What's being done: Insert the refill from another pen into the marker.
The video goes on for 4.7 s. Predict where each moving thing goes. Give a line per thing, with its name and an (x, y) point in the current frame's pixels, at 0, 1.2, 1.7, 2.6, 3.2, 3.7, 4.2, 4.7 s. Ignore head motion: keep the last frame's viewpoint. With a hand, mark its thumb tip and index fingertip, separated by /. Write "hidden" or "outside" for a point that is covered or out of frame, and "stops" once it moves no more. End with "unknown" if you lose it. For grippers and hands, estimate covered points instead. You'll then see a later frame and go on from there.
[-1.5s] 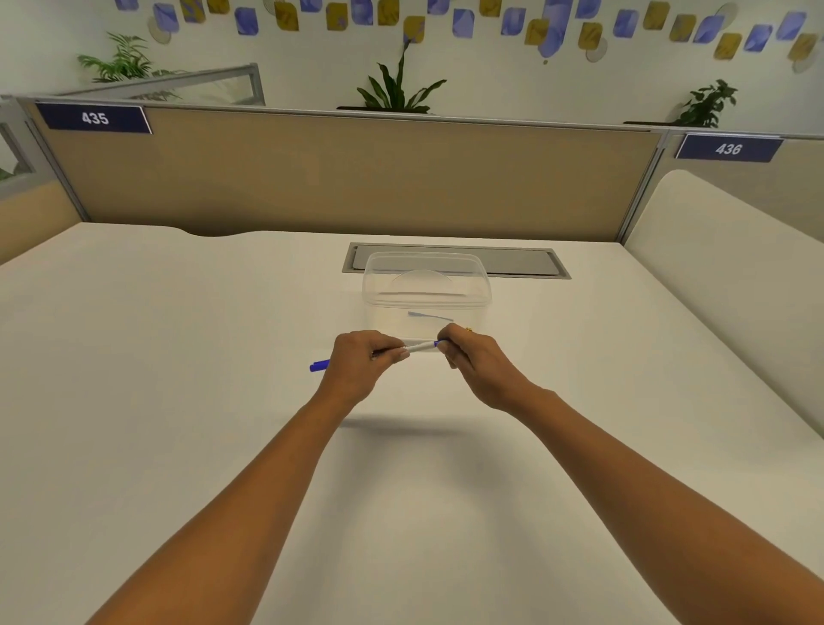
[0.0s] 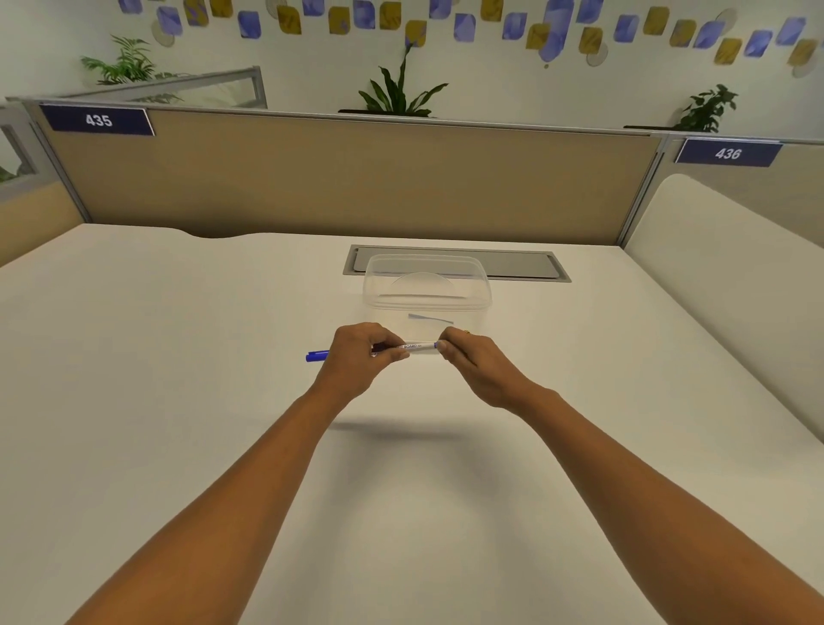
right hand: (438, 340)/(449, 361) (449, 336)/(447, 346) (442, 341)/(453, 363) (440, 324)/(442, 358) (447, 337)/(444, 342) (442, 338)/(447, 359) (435, 338)/(448, 368) (443, 320)/(438, 362)

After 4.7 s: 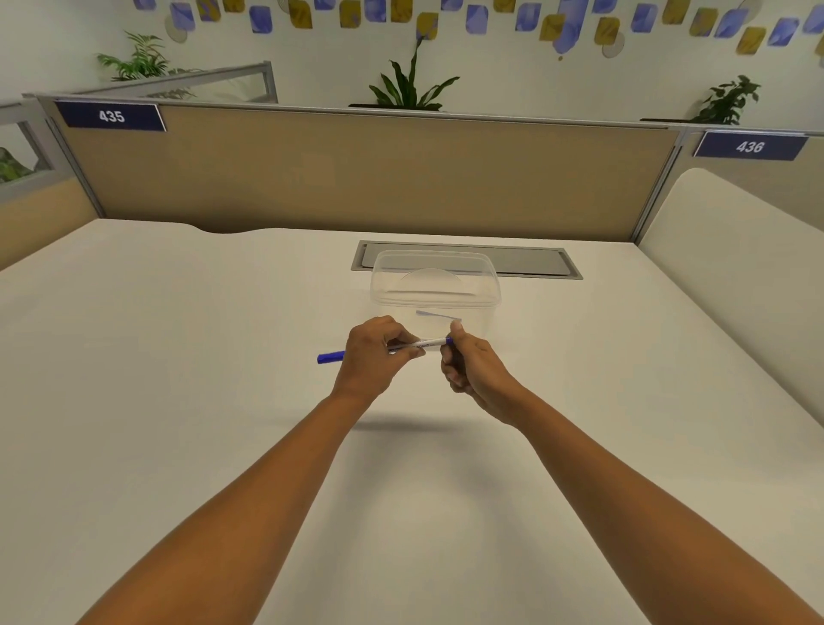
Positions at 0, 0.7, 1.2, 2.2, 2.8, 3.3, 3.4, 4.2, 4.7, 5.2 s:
white pen with blue cap: (388, 349) (426, 343) (450, 358) (454, 360) (426, 354) (422, 362) (422, 360) (418, 376) (434, 377) (437, 386)
left hand: (422, 350)/(414, 342) (438, 332)/(439, 345) (449, 365)/(448, 370) (457, 364)/(456, 373) (428, 353)/(431, 363) (425, 361)/(425, 366) (424, 361)/(424, 365) (416, 373)/(415, 350) (392, 387)/(377, 363) (394, 394)/(378, 370)
right hand: (451, 318)/(445, 359) (461, 305)/(435, 315) (485, 293)/(468, 320) (486, 306)/(482, 323) (475, 308)/(459, 308) (466, 315)/(463, 317) (466, 316)/(465, 321) (443, 384)/(441, 380) (444, 394)/(450, 393) (431, 400)/(445, 405)

